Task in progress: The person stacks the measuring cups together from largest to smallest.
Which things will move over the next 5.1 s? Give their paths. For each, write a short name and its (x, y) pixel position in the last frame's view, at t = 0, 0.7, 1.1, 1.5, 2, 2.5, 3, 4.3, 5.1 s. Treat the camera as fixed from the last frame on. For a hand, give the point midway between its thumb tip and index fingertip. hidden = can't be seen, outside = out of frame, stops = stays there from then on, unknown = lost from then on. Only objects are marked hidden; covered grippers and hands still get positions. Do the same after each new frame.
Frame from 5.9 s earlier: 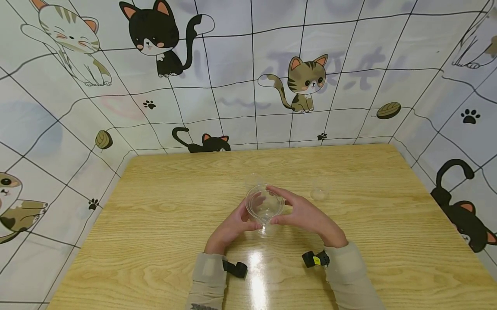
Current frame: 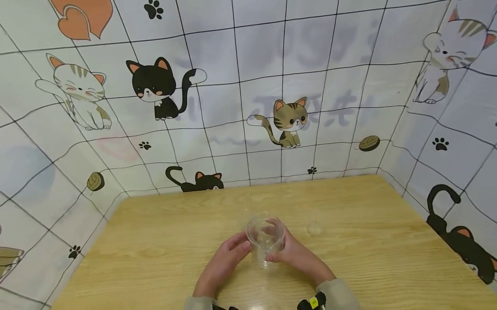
left hand: (252, 238) (228, 222) (238, 217) (248, 214) stops

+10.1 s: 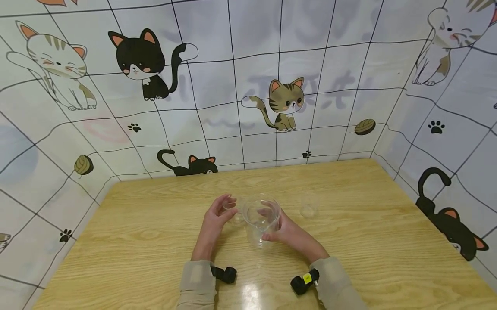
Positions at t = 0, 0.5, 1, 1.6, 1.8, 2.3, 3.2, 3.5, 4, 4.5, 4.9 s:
medium clear plastic measuring cup: (234, 208) (231, 207) (228, 199) (228, 194) (228, 192) (235, 190) (241, 193) (244, 195) (246, 195) (250, 197) (254, 203)
left hand: (236, 202) (232, 200) (228, 194) (230, 187) (228, 186) (235, 186) (242, 190) (245, 192) (248, 192) (252, 194) (255, 198)

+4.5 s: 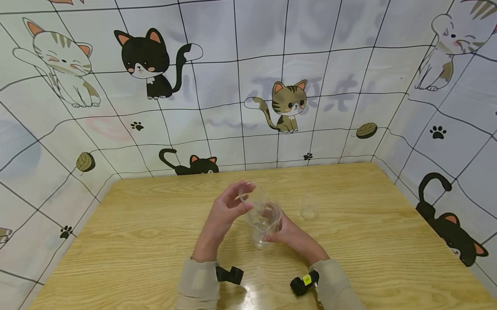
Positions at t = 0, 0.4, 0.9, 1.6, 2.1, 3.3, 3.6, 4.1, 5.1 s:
medium clear plastic measuring cup: (252, 198) (255, 204) (258, 208) (259, 210) (259, 210) (261, 211) stops
left hand: (254, 194) (257, 199) (259, 204) (260, 207) (260, 207) (262, 209) (262, 210) (264, 211) (265, 214)

